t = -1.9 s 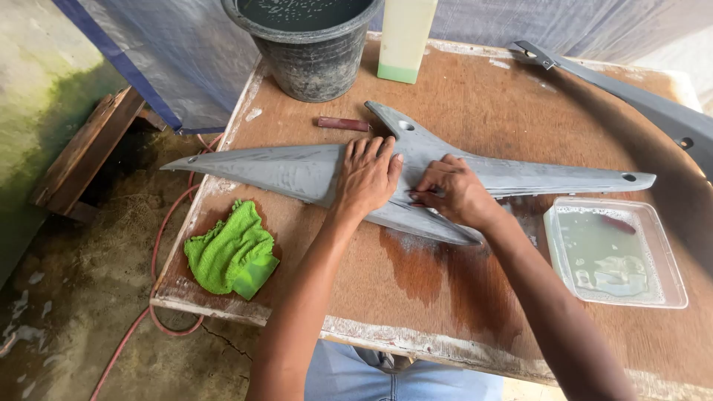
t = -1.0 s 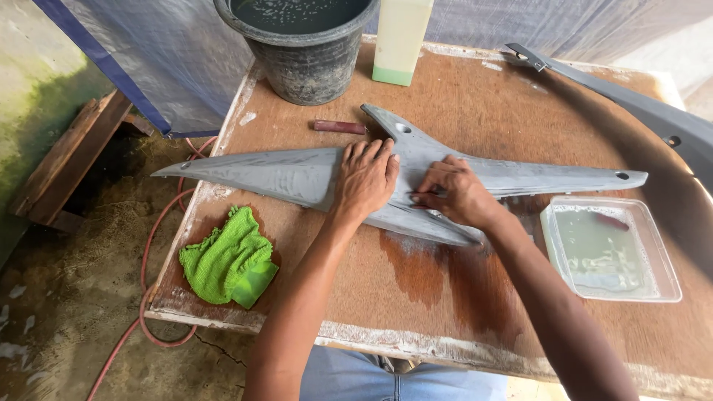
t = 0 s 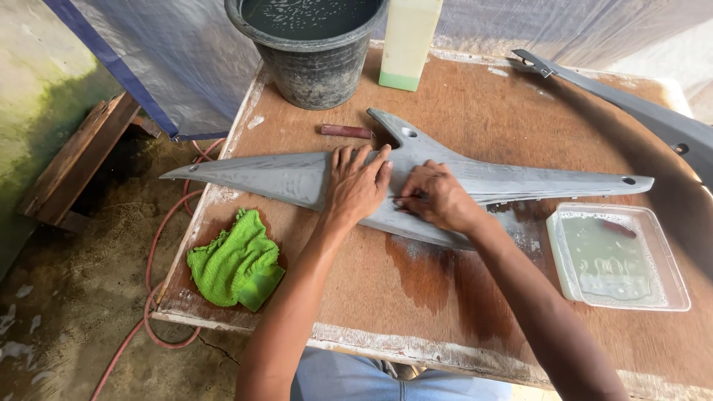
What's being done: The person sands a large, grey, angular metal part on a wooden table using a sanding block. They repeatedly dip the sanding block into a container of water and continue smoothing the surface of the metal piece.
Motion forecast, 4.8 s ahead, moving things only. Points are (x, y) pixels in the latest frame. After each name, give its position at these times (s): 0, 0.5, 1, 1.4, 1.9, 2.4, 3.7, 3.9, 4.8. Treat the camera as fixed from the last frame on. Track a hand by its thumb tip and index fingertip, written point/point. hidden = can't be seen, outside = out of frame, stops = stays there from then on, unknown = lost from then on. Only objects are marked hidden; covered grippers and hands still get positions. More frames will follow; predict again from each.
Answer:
small folded dark red sandpaper: (402, 204) (398, 204) (401, 204) (399, 204) (401, 204) (401, 204) (419, 203) (402, 204) (425, 211)
right hand: (401, 206)/(402, 199) (398, 205)/(401, 199) (402, 207)/(407, 201) (399, 205)/(403, 200) (403, 205)/(406, 199) (401, 202)/(406, 198) (417, 205)/(423, 199) (402, 203)/(406, 197) (423, 221)/(420, 211)

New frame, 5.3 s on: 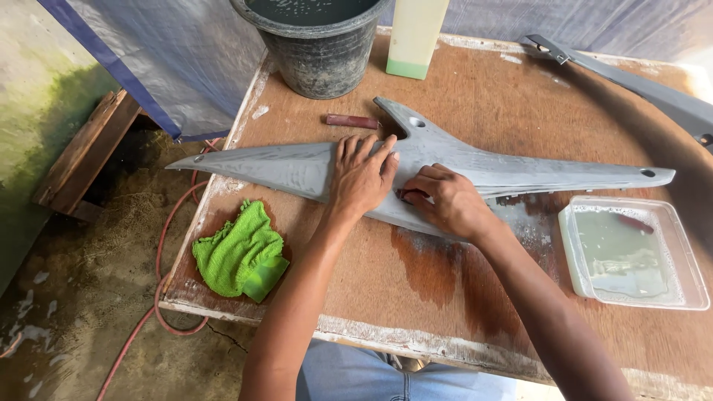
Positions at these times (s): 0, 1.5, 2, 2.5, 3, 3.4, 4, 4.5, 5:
small folded dark red sandpaper: (408, 195) (427, 195) (435, 194) (435, 195) (431, 194) (436, 195) (415, 194) stops
right hand: (410, 197)/(405, 190) (424, 199)/(421, 192) (436, 198)/(434, 192) (436, 198)/(434, 193) (432, 197)/(430, 191) (435, 198)/(432, 191) (413, 194)/(412, 189) stops

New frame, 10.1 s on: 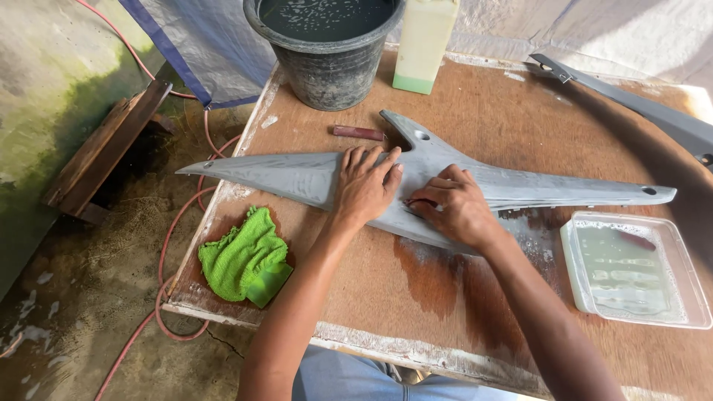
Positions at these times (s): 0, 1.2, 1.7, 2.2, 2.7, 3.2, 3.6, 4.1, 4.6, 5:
small folded dark red sandpaper: (414, 203) (456, 203) (457, 202) (452, 204) (447, 213) (440, 215) (424, 214) (414, 212) (422, 216) (469, 239)
right hand: (416, 207)/(414, 199) (457, 206)/(458, 200) (459, 205)/(461, 200) (455, 206)/(457, 200) (444, 217)/(446, 211) (443, 217)/(436, 214) (429, 216)/(423, 212) (417, 216)/(415, 214) (425, 220)/(423, 217) (476, 247)/(476, 239)

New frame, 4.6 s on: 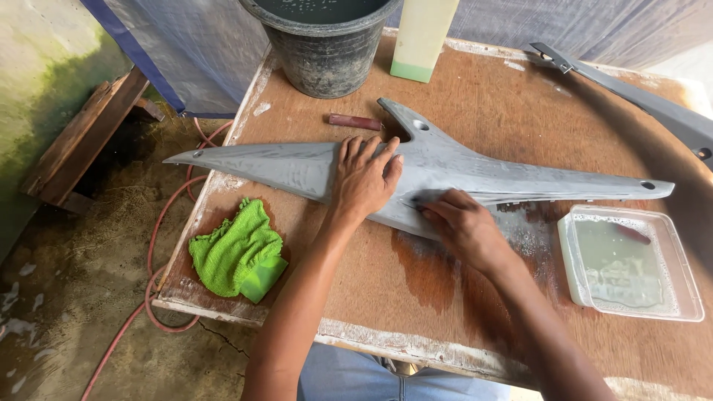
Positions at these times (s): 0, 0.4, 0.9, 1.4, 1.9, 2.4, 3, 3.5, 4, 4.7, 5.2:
small folded dark red sandpaper: (423, 207) (471, 231) (449, 221) (433, 212) (581, 227) (594, 243) (615, 223) (454, 225) (458, 226) (470, 231) (452, 222)
right hand: (427, 212)/(424, 209) (478, 238)/(478, 230) (455, 229)/(451, 226) (438, 217)/(431, 213) (581, 237)/(585, 225) (601, 243)/(590, 248) (630, 242)/(620, 219) (469, 235)/(450, 229) (471, 243)/(453, 230) (485, 249)/(464, 236) (469, 239)/(448, 227)

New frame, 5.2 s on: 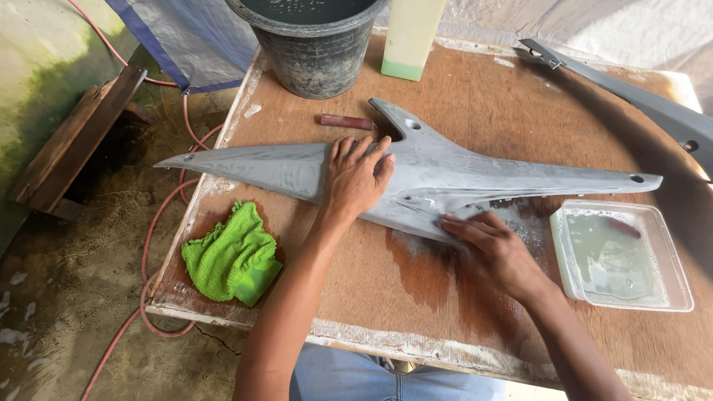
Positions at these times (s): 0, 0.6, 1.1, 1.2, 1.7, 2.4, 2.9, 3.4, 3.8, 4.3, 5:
small folded dark red sandpaper: (446, 222) (424, 212) (411, 202) (411, 204) (403, 200) (451, 191) (474, 190) (470, 185) (461, 187) (443, 186) (469, 188)
right hand: (464, 239)/(442, 227) (439, 227)/(417, 217) (422, 217)/(404, 208) (427, 220)/(406, 212) (418, 213)/(396, 206) (477, 193)/(456, 187) (473, 196)/(473, 188) (464, 191)/(463, 182) (458, 191)/(462, 181) (440, 191)/(443, 183) (463, 194)/(468, 186)

